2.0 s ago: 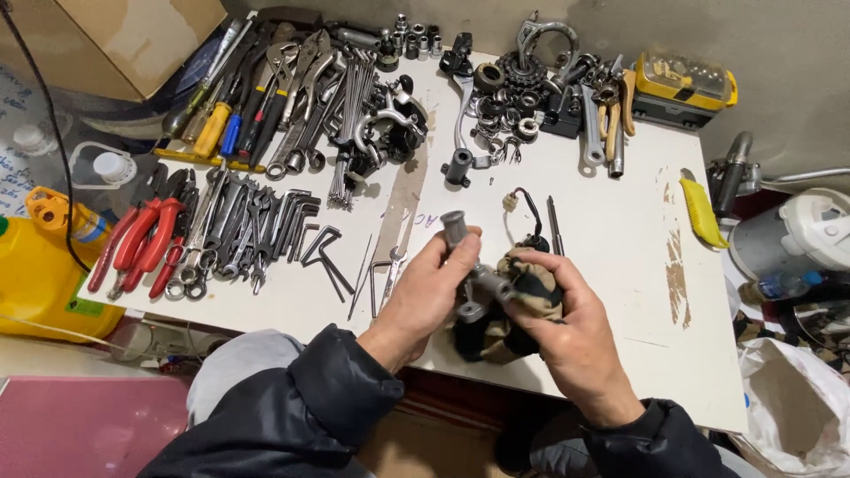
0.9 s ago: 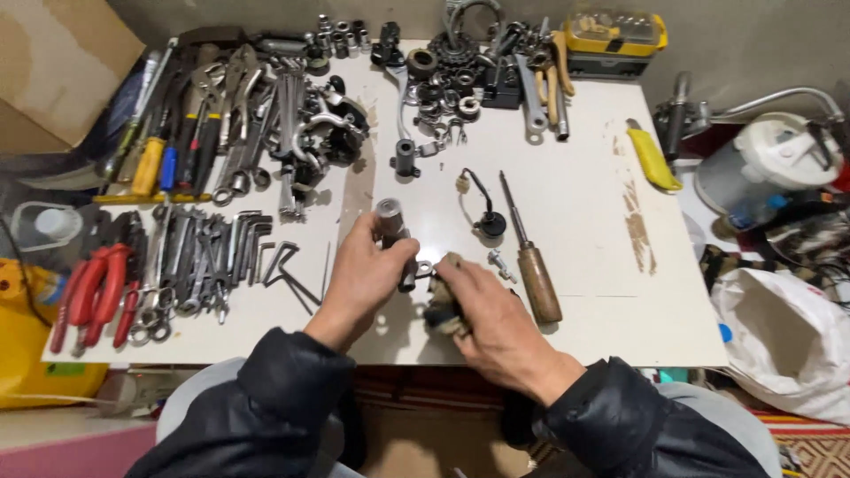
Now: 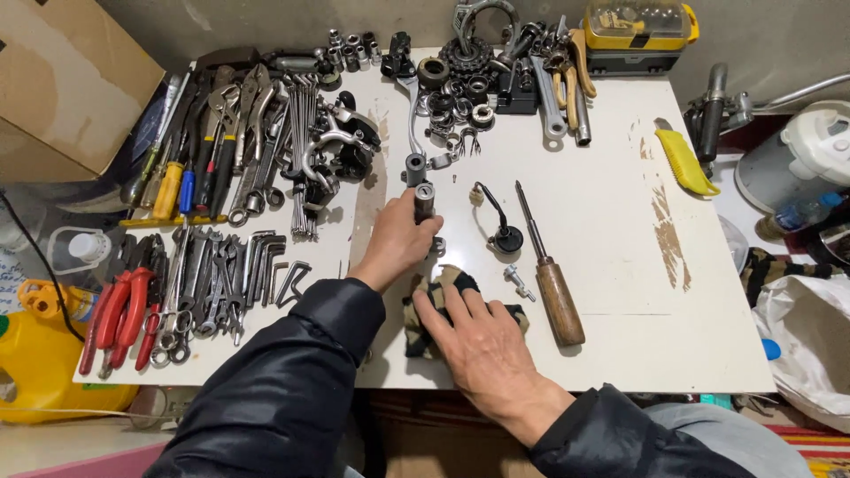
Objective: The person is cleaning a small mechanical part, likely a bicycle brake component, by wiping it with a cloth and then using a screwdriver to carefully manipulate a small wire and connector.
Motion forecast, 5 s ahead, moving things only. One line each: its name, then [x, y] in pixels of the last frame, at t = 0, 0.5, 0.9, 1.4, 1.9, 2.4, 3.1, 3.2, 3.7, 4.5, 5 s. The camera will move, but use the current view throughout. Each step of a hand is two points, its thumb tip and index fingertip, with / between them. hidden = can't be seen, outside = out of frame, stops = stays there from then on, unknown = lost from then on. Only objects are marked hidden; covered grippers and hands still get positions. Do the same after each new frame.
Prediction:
camouflage cloth: [452, 308] [450, 307] [474, 334] [396, 290] [346, 281] [336, 280] stops
silver bolt: [518, 283] [518, 283] [518, 283] [518, 283] [512, 279] [497, 285] [479, 285] [480, 284] [481, 279] [472, 276] [472, 277]
left hand: [437, 216]/[428, 216] [442, 212]/[418, 195] [492, 303]/[480, 282] [419, 304]/[423, 306] [359, 280]/[374, 273] [448, 307]/[452, 283] [474, 293]/[464, 282] [475, 293]/[465, 282] [469, 288]/[466, 274] [453, 267]/[467, 293] [457, 267]/[470, 296]
right hand: [462, 331]/[422, 293] [448, 366]/[414, 315] [519, 292]/[511, 255] [526, 249]/[529, 224] [534, 276]/[531, 266] [514, 292]/[515, 286] [492, 290]/[495, 281] [492, 292]/[491, 280] [506, 277]/[498, 281] [495, 270]/[493, 284] [496, 267]/[488, 280]

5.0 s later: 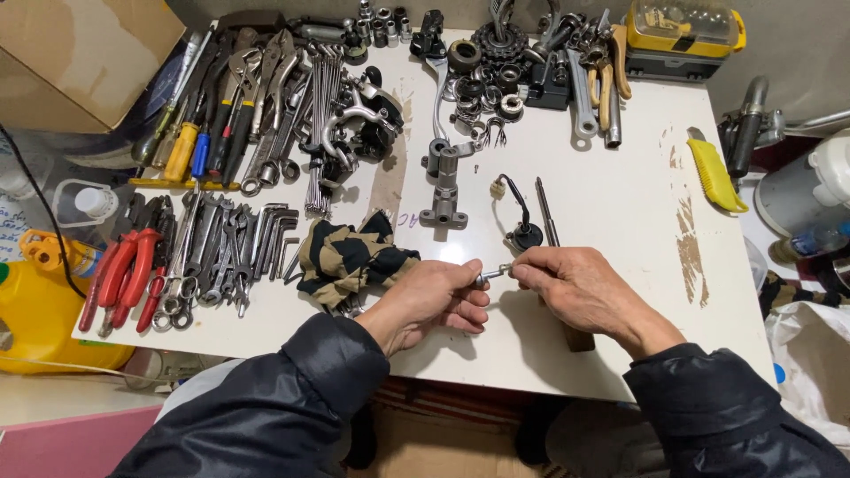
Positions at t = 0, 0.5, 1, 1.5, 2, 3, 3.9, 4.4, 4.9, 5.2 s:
silver bolt: [493, 274] [490, 260] [484, 262] [485, 270] [488, 267] [492, 231] [493, 197] [486, 192] stops
black round switch with wire and connector: [527, 235] [527, 235] [527, 235] [527, 235] [527, 235] [522, 233] [579, 221] [573, 226] [567, 239] [553, 255]
left hand: [478, 261]/[488, 292] [480, 263]/[480, 264] [477, 263]/[480, 260] [481, 249]/[493, 270] [487, 267]/[488, 271] [505, 236]/[498, 251] [507, 201]/[493, 212] [495, 205]/[488, 214] [572, 196]/[570, 228] [545, 214]/[561, 238]
right hand: [520, 266]/[510, 278] [507, 253]/[497, 247] [485, 243]/[485, 246] [493, 251]/[494, 254] [494, 265]/[485, 266] [516, 222]/[520, 214] [600, 198]/[600, 198] [602, 205]/[600, 204] [597, 204]/[590, 200] [578, 214]/[573, 205]

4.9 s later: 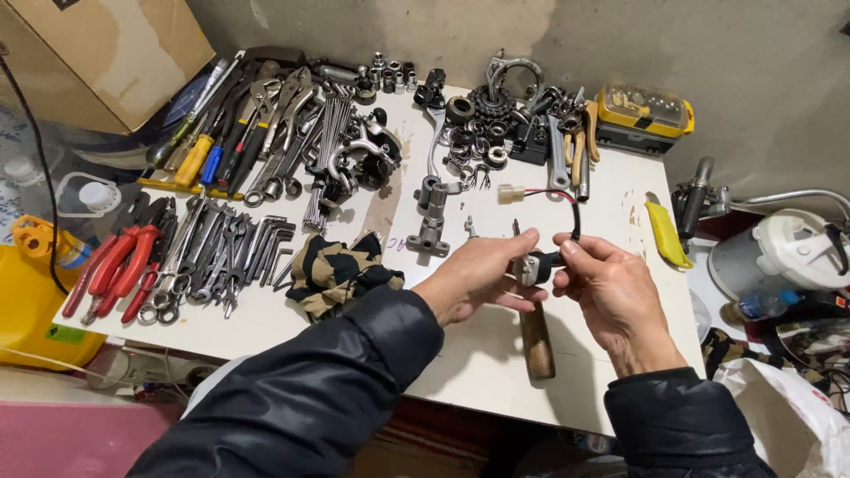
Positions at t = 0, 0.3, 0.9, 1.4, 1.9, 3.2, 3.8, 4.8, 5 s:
black round switch with wire and connector: [535, 268] [521, 281] [489, 258] [481, 255] [483, 254] [462, 263] [461, 271] [411, 284] [411, 283]
left hand: [540, 231]/[539, 260] [517, 243]/[530, 267] [481, 228]/[502, 233] [486, 229]/[497, 235] [490, 243]/[500, 244] [485, 251]/[497, 254] [475, 258]/[483, 259] [435, 279]/[457, 290] [437, 280]/[452, 289]
right hand: [562, 242]/[557, 239] [545, 247]/[542, 241] [537, 245]/[544, 236] [502, 264]/[505, 249] [501, 264]/[501, 259] [489, 272]/[482, 262] [508, 258]/[507, 250] [473, 207]/[474, 207] [471, 206]/[468, 206]

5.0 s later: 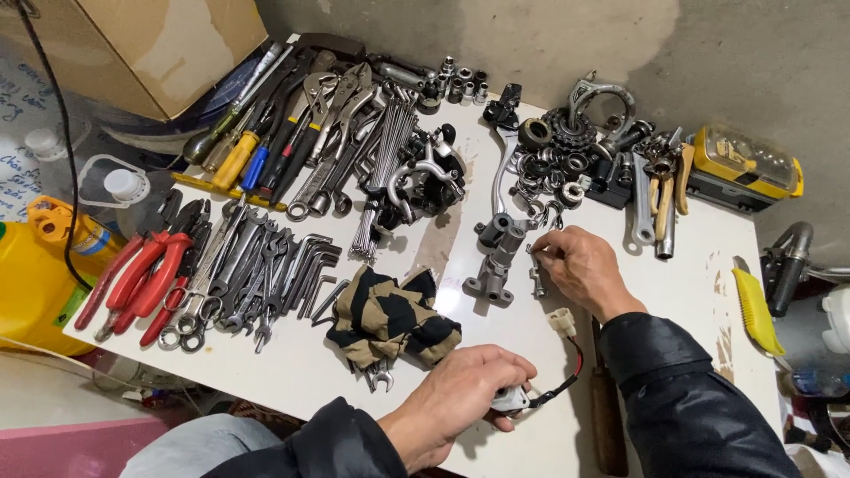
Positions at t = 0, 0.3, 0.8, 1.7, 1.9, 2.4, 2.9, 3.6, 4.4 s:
black round switch with wire and connector: [513, 398] [518, 393] [535, 379] [554, 387] [548, 384] [546, 390] [546, 398] [538, 401] [531, 415]
left hand: [522, 370]/[535, 378] [522, 371]/[527, 372] [540, 352]/[548, 357] [559, 368]/[567, 350] [552, 361]/[563, 354] [541, 371]/[538, 363] [540, 376]/[536, 378] [539, 383]/[526, 358] [531, 391]/[540, 399]
right hand: [540, 254]/[535, 252] [565, 259]/[560, 249] [549, 376]/[539, 364] [559, 368]/[553, 372] [562, 366]/[548, 369] [552, 367]/[541, 366] [549, 374]/[531, 375] [541, 386]/[529, 380] [579, 269]/[578, 265]

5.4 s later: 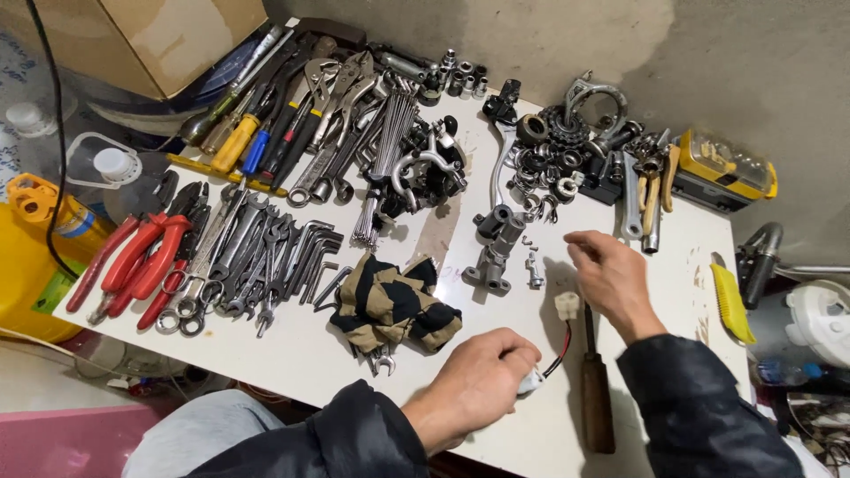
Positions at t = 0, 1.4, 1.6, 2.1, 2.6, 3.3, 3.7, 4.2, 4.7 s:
black round switch with wire and connector: [529, 382] [560, 372] [568, 375] [582, 382] [582, 382] [588, 386] [588, 366] stops
left hand: [530, 352]/[541, 365] [563, 336]/[575, 357] [573, 337]/[586, 361] [582, 358]/[602, 364] [581, 358]/[600, 362] [587, 374]/[595, 368] [591, 364]/[583, 352] [590, 353]/[590, 352] [590, 353]/[590, 354]
right hand: [570, 250]/[563, 241] [561, 401]/[558, 340] [562, 401]/[565, 350] [582, 401]/[564, 363] [590, 396]/[570, 358] [594, 401]/[577, 362] [587, 385]/[579, 341] [596, 373]/[594, 357] [601, 369]/[591, 356]

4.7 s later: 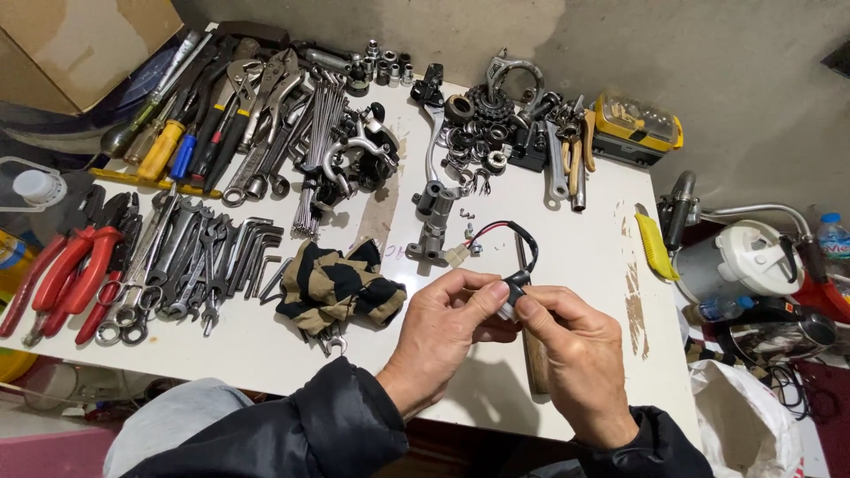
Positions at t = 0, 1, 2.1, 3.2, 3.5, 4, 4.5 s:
black round switch with wire and connector: [511, 297] [511, 296] [512, 295] [520, 294] [525, 300] [529, 299] [512, 297]
left hand: [505, 288]/[509, 291] [507, 291]/[502, 287] [495, 277]/[508, 285] [517, 291]/[527, 304] [518, 288]/[531, 315] [526, 294]/[538, 318] [531, 328]/[502, 286]
right hand: [521, 304]/[514, 295] [531, 310]/[522, 289] [530, 312]/[527, 288] [530, 320]/[531, 284] [534, 320]/[533, 291] [547, 315]/[543, 292] [537, 319]/[533, 290]

